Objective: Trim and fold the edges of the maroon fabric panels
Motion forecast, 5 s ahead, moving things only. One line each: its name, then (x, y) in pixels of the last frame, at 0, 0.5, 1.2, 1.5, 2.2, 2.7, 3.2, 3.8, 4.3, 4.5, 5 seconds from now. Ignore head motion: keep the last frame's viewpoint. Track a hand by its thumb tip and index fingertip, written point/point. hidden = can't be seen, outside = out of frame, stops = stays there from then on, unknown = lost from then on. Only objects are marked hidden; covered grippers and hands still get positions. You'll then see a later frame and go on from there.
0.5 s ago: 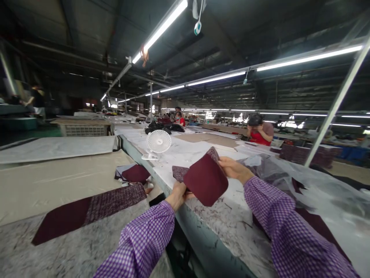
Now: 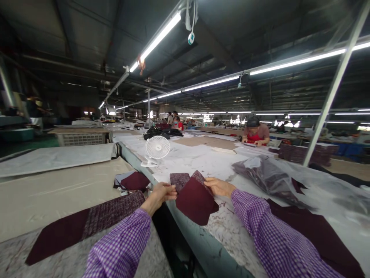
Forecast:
stack of maroon and patterned fabric panels: (194, 196) (202, 191) (201, 206) (200, 204) (198, 197) stops
maroon fabric panel: hidden hidden hidden hidden (205, 211) (212, 213) (207, 210) (210, 211) (230, 189) (245, 180) (216, 241)
left hand: (178, 187)/(175, 188) (186, 203)/(192, 201) (186, 203)/(194, 202) (196, 209)/(200, 211) (179, 188)/(180, 182) (205, 217)/(207, 215) (201, 224)/(203, 227) (205, 239)/(212, 237) (204, 218)/(206, 214) (210, 211)/(206, 207) (216, 230)/(210, 212)

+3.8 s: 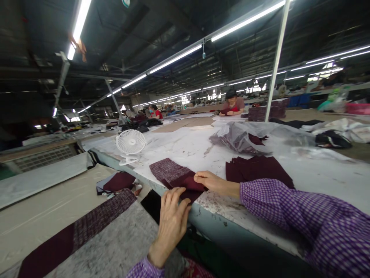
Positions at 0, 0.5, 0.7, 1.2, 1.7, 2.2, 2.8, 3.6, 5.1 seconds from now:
maroon fabric panel: (190, 182) (206, 159) (215, 148) (195, 203) (214, 210) (218, 201) stops
left hand: (186, 205)/(191, 201) (186, 190)/(187, 187) (188, 182)/(185, 180) (191, 195)/(187, 183) (203, 182)/(202, 179) (207, 181)/(212, 182) (208, 182)/(214, 183) (201, 185)/(207, 186) (188, 191)/(193, 194)
right hand: (194, 179)/(196, 185) (216, 153)/(214, 153) (220, 138)/(221, 141) (199, 172)/(192, 162) (215, 187)/(199, 177) (219, 174)/(213, 176) (216, 178)/(216, 179) (221, 180)/(212, 183) (215, 183)/(196, 189)

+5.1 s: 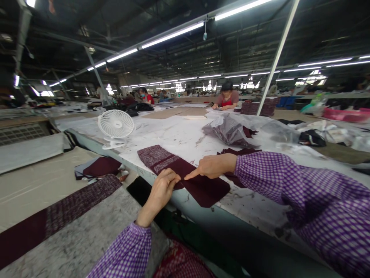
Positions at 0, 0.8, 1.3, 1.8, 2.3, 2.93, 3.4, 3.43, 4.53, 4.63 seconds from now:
maroon fabric panel: (206, 188) (206, 188) (205, 186) (236, 157) (249, 158) stops
maroon fabric panel: hidden hidden hidden (182, 169) (177, 166) (147, 156) hidden hidden (198, 176) (198, 182)
left hand: (178, 178)/(182, 181) (177, 176)/(179, 175) (184, 190)/(184, 179) (179, 180)/(180, 176) (174, 173)/(171, 185) (134, 164)/(134, 163) unknown
right hand: (206, 171)/(187, 177) (198, 174)/(185, 169) (198, 175)/(195, 173) (230, 141)/(226, 140) (205, 148)/(200, 152) (183, 172)/(179, 166) (187, 150)/(184, 158) (189, 149)/(186, 159) (198, 166)/(192, 145) (200, 170)/(190, 144)

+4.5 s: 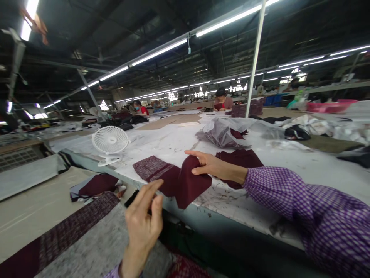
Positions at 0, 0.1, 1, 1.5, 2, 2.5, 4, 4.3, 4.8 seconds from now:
maroon fabric panel: (193, 182) (192, 189) (203, 193) (203, 193) (204, 193) (201, 193) (194, 195) (194, 196) (198, 193)
left hand: (163, 193)/(167, 181) (157, 176)/(161, 170) (190, 176)/(196, 174) (192, 177)/(198, 177) (192, 177)/(199, 175) (183, 181)/(190, 180) (170, 185)/(176, 187) (172, 182)/(174, 183) (176, 181)/(174, 184)
right hand: (191, 173)/(184, 152) (192, 177)/(182, 152) (206, 173)/(202, 175) (205, 169)/(200, 171) (202, 172)/(198, 174) (203, 173)/(197, 176) (196, 177)/(180, 184) (192, 181)/(178, 180) (195, 178)/(194, 175)

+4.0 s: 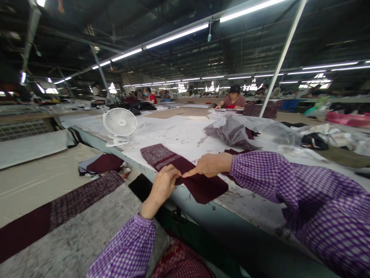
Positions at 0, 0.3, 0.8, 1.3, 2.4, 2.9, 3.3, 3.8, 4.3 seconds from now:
maroon fabric panel: (205, 186) (205, 187) (212, 185) (248, 166) (265, 157) stops
maroon fabric panel: hidden hidden hidden (185, 166) (160, 166) (174, 165) (174, 162) (184, 147) (182, 135)
left hand: (176, 174)/(182, 177) (178, 172)/(180, 173) (182, 171)/(180, 174) (189, 175)/(188, 176) (144, 161)/(141, 158) (167, 153)/(166, 156) (177, 173)/(179, 170) (178, 173)/(179, 169) (168, 144)/(165, 148)
right hand: (203, 170)/(185, 175) (199, 174)/(184, 170) (202, 171)/(200, 168) (245, 155)/(240, 152) (179, 171)/(177, 166) (176, 164)/(163, 148) (168, 159)/(172, 157) (186, 127)/(187, 132) (183, 117)/(184, 121)

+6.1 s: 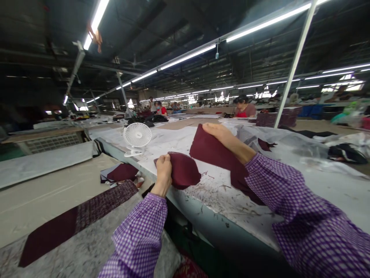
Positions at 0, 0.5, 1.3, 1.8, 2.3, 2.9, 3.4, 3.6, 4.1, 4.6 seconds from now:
maroon fabric panel: (213, 150) (204, 187) (192, 176) (196, 175) (207, 221) (216, 208) (220, 202) stops
right hand: (201, 126)/(202, 134) (191, 170)/(196, 174) (188, 157)/(189, 160) (178, 202)/(181, 197) (202, 188)/(194, 172) (214, 182)/(207, 176) (220, 176)/(215, 177) (220, 176)/(215, 178) (217, 178)/(216, 179) (220, 179)/(218, 180)

